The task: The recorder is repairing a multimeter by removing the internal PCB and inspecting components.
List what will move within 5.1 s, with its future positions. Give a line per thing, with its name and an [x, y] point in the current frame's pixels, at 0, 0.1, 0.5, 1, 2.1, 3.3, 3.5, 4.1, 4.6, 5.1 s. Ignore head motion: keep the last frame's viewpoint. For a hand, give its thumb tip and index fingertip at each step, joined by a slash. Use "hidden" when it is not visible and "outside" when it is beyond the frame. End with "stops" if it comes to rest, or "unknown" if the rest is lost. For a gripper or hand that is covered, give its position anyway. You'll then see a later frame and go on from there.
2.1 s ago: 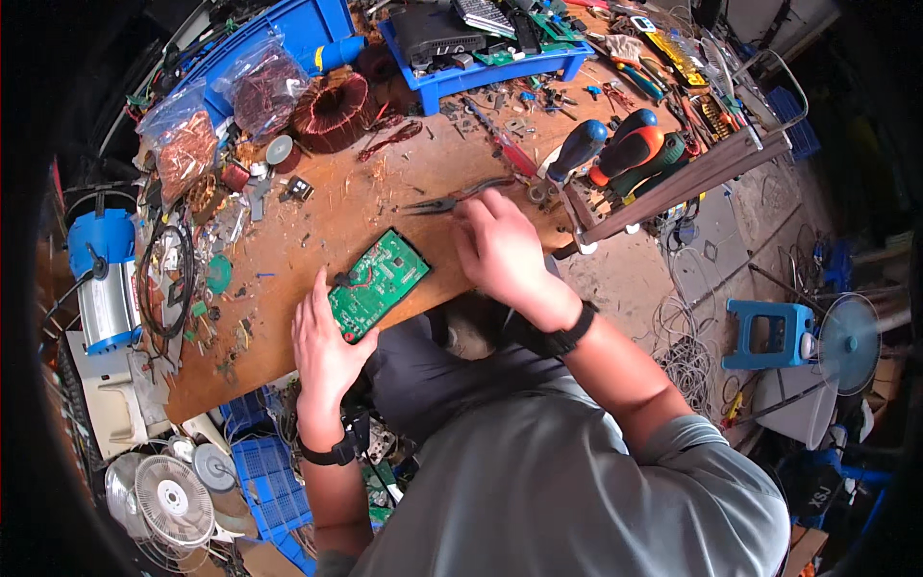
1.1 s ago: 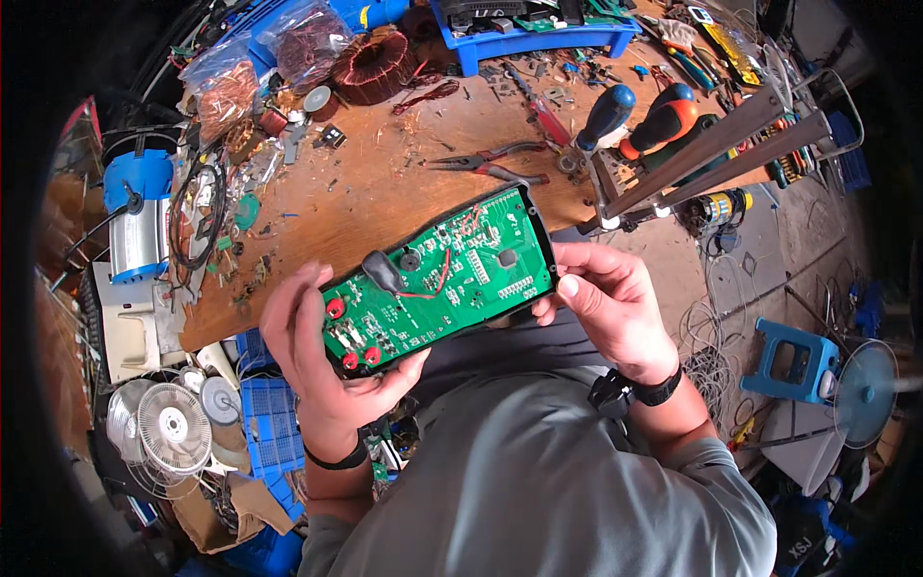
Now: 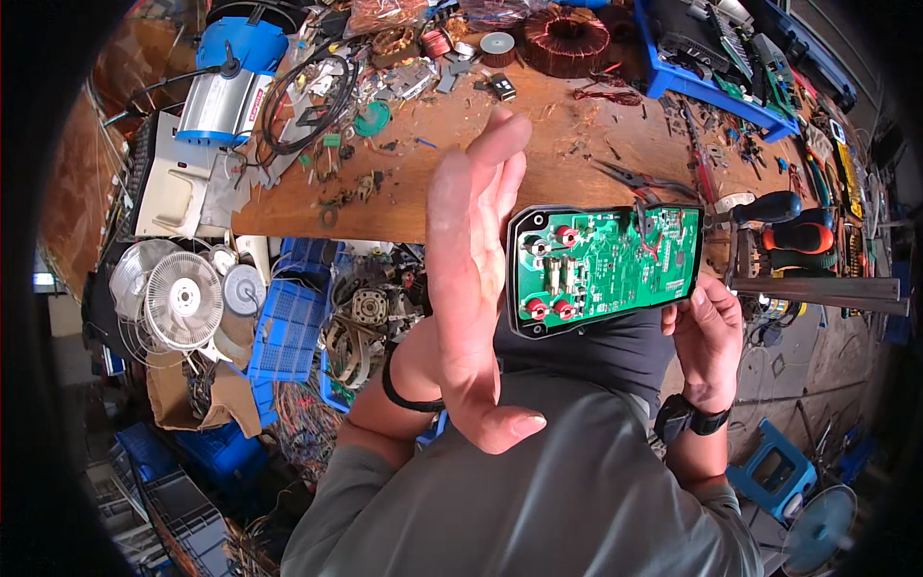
black multimeter front case: [606, 271] [605, 269] [604, 265] [607, 265] [591, 252] [514, 240] [515, 245] [520, 245] [499, 224] [505, 252]
green multimeter circuit board: [609, 267] [608, 265] [607, 262] [610, 262] [591, 253] [530, 228] [534, 233] [542, 238] [534, 219] [544, 250]
left hand: [538, 459]/[438, 135] [536, 455]/[440, 134] [526, 455]/[455, 126] [540, 388]/[544, 296] [510, 289]/[486, 137] [530, 278]/[484, 170] [529, 283]/[492, 174] [540, 287]/[497, 183] [517, 269]/[450, 189] [524, 293]/[458, 176]
right hand: [700, 291]/[680, 271] [701, 290]/[680, 270] [705, 297]/[686, 278] [707, 307]/[691, 286] [688, 307]/[674, 282] [534, 265]/[545, 234] [530, 263]/[544, 238] [542, 264]/[565, 236] [505, 264]/[532, 243] [548, 283]/[540, 198]

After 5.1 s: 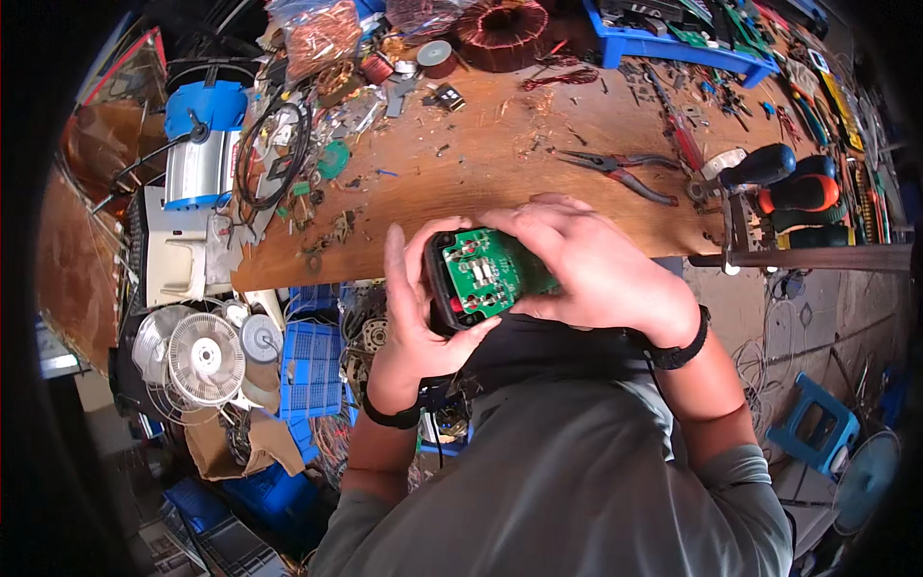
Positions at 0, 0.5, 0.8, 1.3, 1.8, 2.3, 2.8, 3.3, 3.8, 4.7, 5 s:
black multimeter front case: [464, 281] [476, 281] [475, 273] [482, 283] [465, 262] [399, 291] [426, 272] [454, 263] [465, 264] [463, 266] [477, 264]
green multimeter circuit board: [508, 268] [528, 266] [528, 261] [540, 266] [622, 145] [522, 174] [525, 188] stops
left hand: [499, 314]/[394, 219] [514, 318]/[421, 202] [521, 317]/[423, 196] [529, 332]/[434, 202] [458, 322]/[336, 209] [387, 375]/[263, 272] [410, 356]/[286, 238] [450, 341]/[309, 212] [447, 351]/[302, 219] [426, 351]/[317, 222] [444, 352]/[367, 231]
right hand: [520, 301]/[487, 218] [556, 305]/[515, 223] [551, 307]/[517, 222] [555, 302]/[514, 203] [598, 197]/[638, 99] [524, 198]/[502, 153] [540, 293]/[518, 203] [522, 315]/[505, 265] [549, 320]/[581, 199] [575, 334]/[595, 217] [586, 331]/[611, 215]

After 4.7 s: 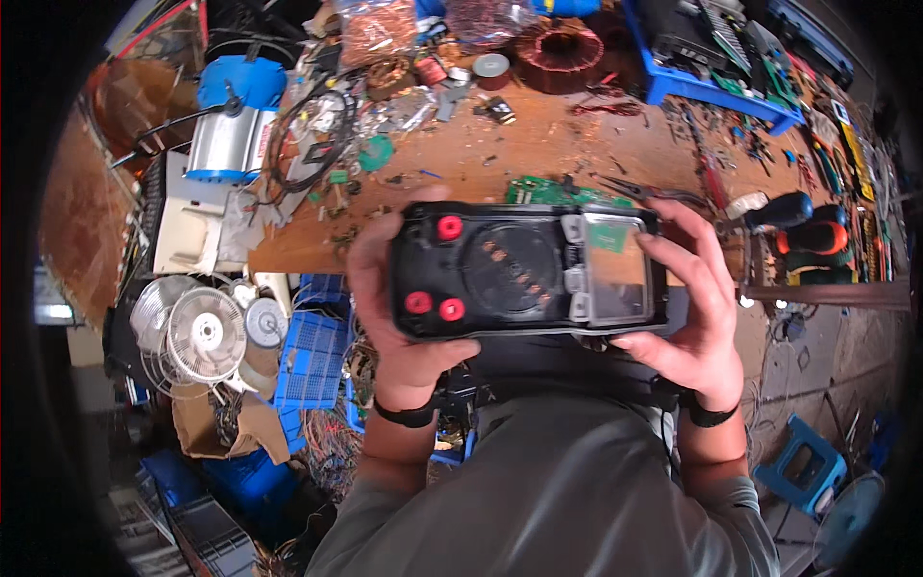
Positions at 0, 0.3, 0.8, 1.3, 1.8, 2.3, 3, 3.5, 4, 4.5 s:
black multimeter front case: [526, 268] [535, 269] [546, 272] [550, 270] [527, 227] [534, 233] [547, 220] [570, 230] [554, 229] [554, 243]
red and grey needle-nose pliers: [645, 193] [645, 193] [645, 193] [645, 193] [642, 195] [663, 181] [641, 293] [632, 293] [618, 298] [640, 279]
left hand: [483, 345]/[384, 206] [496, 349]/[435, 223] [510, 342]/[427, 201] [498, 315]/[496, 238] [496, 280]/[462, 206] [512, 281]/[473, 202] [526, 273]/[500, 215] [554, 283]/[537, 257] [542, 285]/[488, 233] [542, 301]/[477, 224]
right hand: [612, 343]/[643, 239] [622, 342]/[653, 239] [625, 335]/[672, 233] [592, 324]/[626, 233] [656, 230]/[672, 206] [673, 206]/[672, 208] [649, 354]/[629, 313] [662, 336]/[655, 302] [654, 344]/[639, 310] [674, 326]/[655, 287]

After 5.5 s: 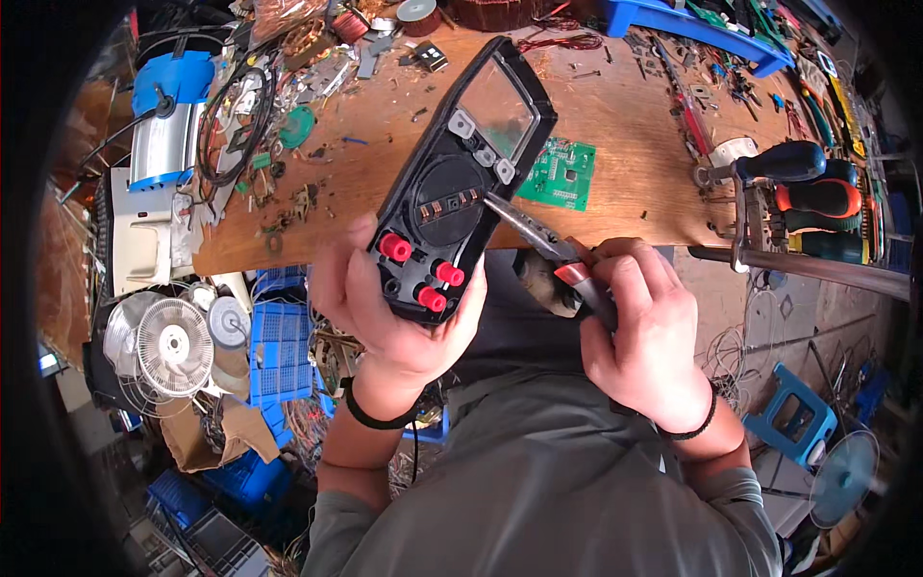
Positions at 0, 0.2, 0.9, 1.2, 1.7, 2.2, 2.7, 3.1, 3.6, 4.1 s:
black multimeter front case: [461, 185] [457, 185] [463, 193] [440, 184] [424, 176] [434, 164] [439, 159] [439, 154] [432, 160] [433, 163]
red and grey needle-nose pliers: [562, 263] [547, 263] [535, 258] [567, 244] [611, 144] [637, 128] [605, 150] [497, 263] [504, 252] [503, 252]
left hand: [470, 250]/[357, 228] [472, 251]/[372, 243] [476, 255]/[403, 230] [459, 246]/[358, 208] [441, 237]/[332, 200] [447, 225]/[339, 177] [452, 220]/[348, 171] [455, 230]/[338, 197] [460, 233]/[331, 202] [464, 240]/[337, 208]
right hand: [602, 314]/[598, 270] [590, 318]/[581, 267] [569, 309]/[574, 283] [607, 298]/[598, 289] [639, 182]/[646, 167] [647, 191]/[633, 171] [651, 257]/[580, 172] [600, 374]/[475, 303] [616, 345]/[480, 284] [611, 333]/[482, 271]

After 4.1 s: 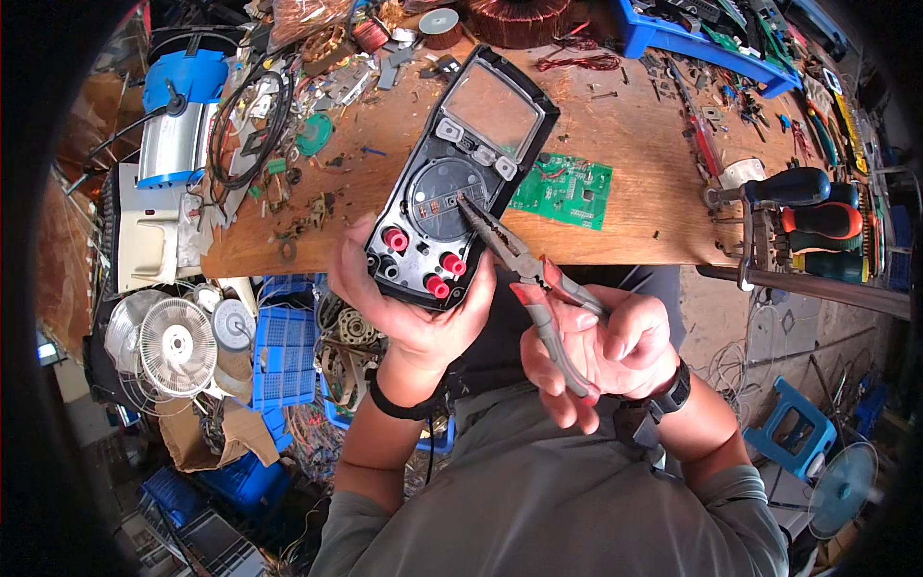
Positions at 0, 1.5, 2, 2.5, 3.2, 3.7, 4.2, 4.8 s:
black multimeter front case: [460, 180] [440, 168] [483, 163] [483, 173] [479, 181] [453, 179] [457, 180] [487, 177]
red and grey needle-nose pliers: [528, 270] [610, 164] [527, 276] [520, 272] [522, 271] [632, 162] [638, 157] [523, 275]
left hand: [486, 256]/[365, 220] [456, 234]/[346, 196] [498, 232]/[389, 184] [517, 249]/[389, 207] [489, 254]/[391, 210] [464, 243]/[360, 203] [468, 244]/[362, 201] [522, 259]/[387, 220]
right hand: [628, 349]/[506, 287] [639, 223]/[616, 199] [629, 380]/[528, 349] [619, 368]/[496, 316] [606, 363]/[567, 338] [662, 216]/[628, 184] [658, 236]/[635, 195] [618, 389]/[510, 359]

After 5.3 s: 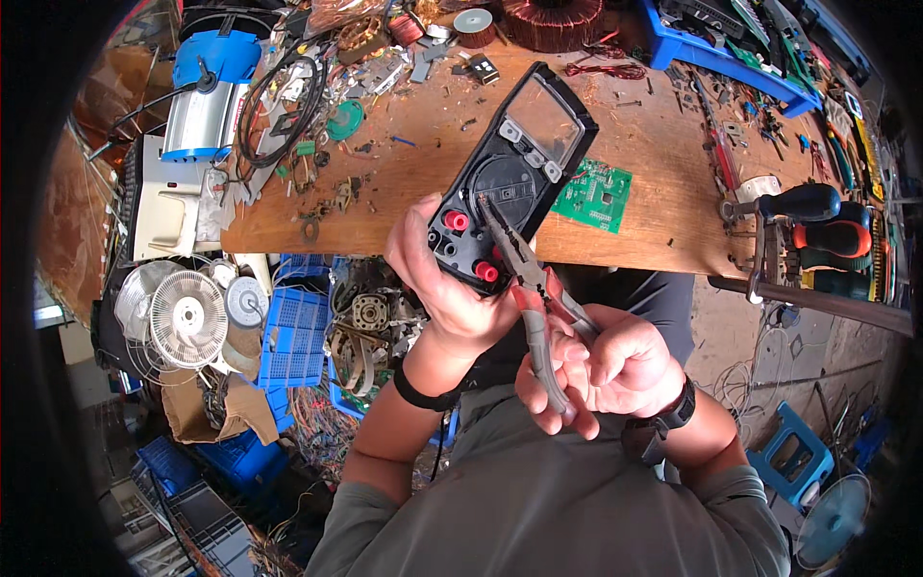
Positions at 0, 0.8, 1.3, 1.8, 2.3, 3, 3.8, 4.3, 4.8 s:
black multimeter front case: [512, 179] [498, 171] [468, 170] [481, 155] [473, 143] [434, 186] [385, 169] stops
green multimeter circuit board: [575, 192] [575, 192] [575, 192] [575, 192] [575, 192] [575, 192] [575, 192] [562, 167] [532, 205]
red and grey needle-nose pliers: [531, 274] [615, 229] [650, 168] [679, 188] [572, 254] [627, 244] [677, 241] [684, 246] [666, 249]
left hand: [550, 257]/[416, 207] [509, 233]/[395, 187] [469, 232]/[367, 187] [426, 211]/[410, 176] [383, 204]/[466, 188] [461, 248]/[394, 205] [536, 230]/[524, 147] [556, 210]/[555, 115] [457, 177]/[545, 164]
right hand: [610, 375]/[543, 361] [635, 346]/[585, 256] [665, 235]/[640, 199] [694, 288]/[674, 256] [598, 356]/[590, 344] [646, 344]/[637, 325] [676, 333]/[668, 313] [681, 341]/[681, 318] [667, 338]/[660, 306]

